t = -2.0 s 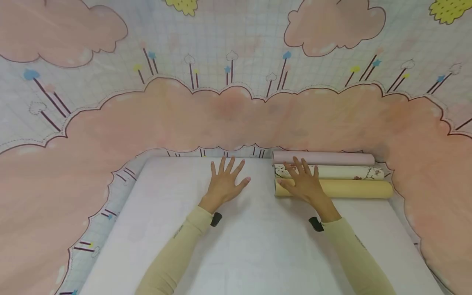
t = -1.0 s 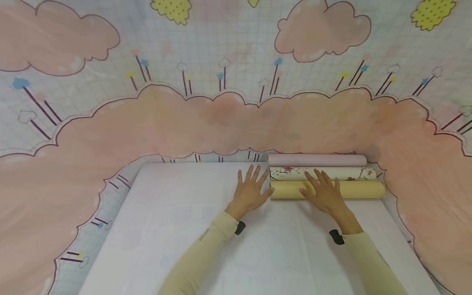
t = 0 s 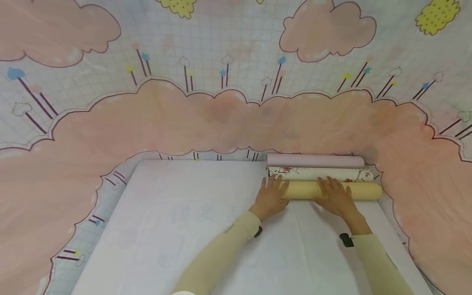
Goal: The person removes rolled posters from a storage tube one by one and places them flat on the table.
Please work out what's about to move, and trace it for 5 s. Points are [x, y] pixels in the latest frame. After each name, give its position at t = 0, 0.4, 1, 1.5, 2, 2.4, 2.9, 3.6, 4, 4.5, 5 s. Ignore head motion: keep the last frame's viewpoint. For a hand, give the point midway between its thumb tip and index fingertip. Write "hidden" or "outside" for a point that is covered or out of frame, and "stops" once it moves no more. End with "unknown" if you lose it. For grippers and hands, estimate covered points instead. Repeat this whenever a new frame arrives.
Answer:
yellow storage tube: [324, 190] [325, 190] [325, 193] [325, 192] [325, 194] [319, 196] [309, 199] [297, 203] [290, 205] stops
left hand: [283, 189] [287, 190] [286, 191] [285, 189] [281, 190] [271, 194] [262, 197] [249, 201] [243, 204] [241, 204] [220, 194]
right hand: [311, 187] [315, 190] [318, 192] [320, 192] [318, 194] [310, 197] [301, 200] [289, 204] [282, 206] stops

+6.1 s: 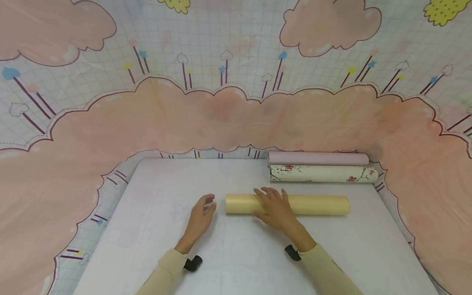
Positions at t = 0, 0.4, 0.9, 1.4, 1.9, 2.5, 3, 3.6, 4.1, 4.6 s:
glossy photo poster with white back: hidden hidden hidden hidden hidden [222, 204] [221, 203] [219, 203] [215, 204] [211, 203]
left hand: [210, 199] [216, 201] [220, 201] [222, 201] [223, 202] [217, 202] [215, 201] [210, 200] [202, 200] [193, 201]

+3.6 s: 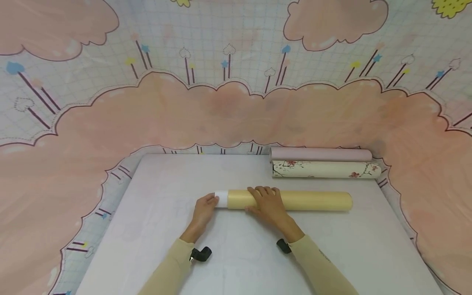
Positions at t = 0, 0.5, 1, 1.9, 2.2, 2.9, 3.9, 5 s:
glossy photo poster with white back: [221, 199] [217, 199] [213, 199] [207, 200] [205, 200] [200, 200] [194, 200] [189, 201]
left hand: [213, 196] [204, 196] [196, 196] [184, 197] [180, 197] [168, 197] [156, 197] [142, 198]

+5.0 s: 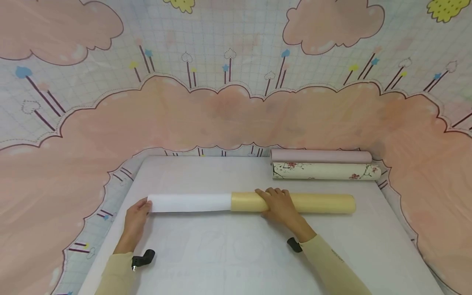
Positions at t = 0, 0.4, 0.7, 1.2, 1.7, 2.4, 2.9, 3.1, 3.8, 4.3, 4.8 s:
yellow storage tube: [294, 202] [301, 203] [308, 202] [321, 199] [336, 194] [334, 188] [332, 185] stops
glossy photo poster with white back: [190, 202] [190, 201] [186, 199] [187, 198] [193, 196] [206, 199] [211, 201] [212, 202] [228, 204] [243, 203] [250, 201]
left hand: [144, 199] [139, 200] [134, 201] [135, 197] [140, 193] [153, 193] [158, 194] [160, 194] [176, 193] [196, 185] [206, 181]
right hand: [254, 202] [259, 201] [265, 200] [282, 195] [296, 191] [298, 188] [297, 184] [296, 183] [288, 184] [275, 191] [261, 205]

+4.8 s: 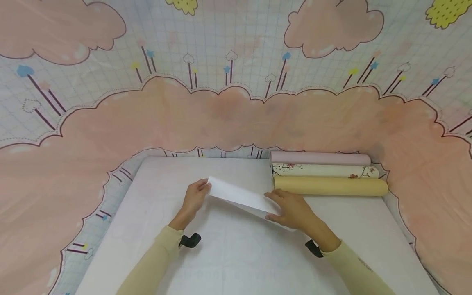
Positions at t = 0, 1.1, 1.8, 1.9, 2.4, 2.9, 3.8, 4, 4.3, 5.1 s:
left hand: [206, 182] [209, 182] [203, 173] [200, 169] [210, 187] [222, 199] [211, 194] stops
right hand: [260, 206] [268, 197] [272, 195] [272, 195] [275, 193] [273, 192] [271, 196] [271, 196] [271, 194] [280, 189]

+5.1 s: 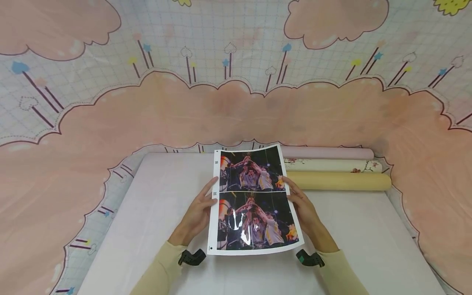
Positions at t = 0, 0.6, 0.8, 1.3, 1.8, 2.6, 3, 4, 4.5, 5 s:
glossy photo poster with white back: [251, 193] [253, 190] [252, 190] [249, 192] [241, 195] [228, 195] [222, 195] [203, 196] [194, 193] [186, 188]
left hand: [212, 188] [212, 190] [213, 193] [211, 195] [205, 197] [192, 196] [185, 196] [167, 195] [159, 191] [153, 187]
right hand: [281, 184] [284, 189] [284, 191] [277, 188] [269, 191] [258, 189] [251, 191] [230, 193] [220, 193] [212, 187]

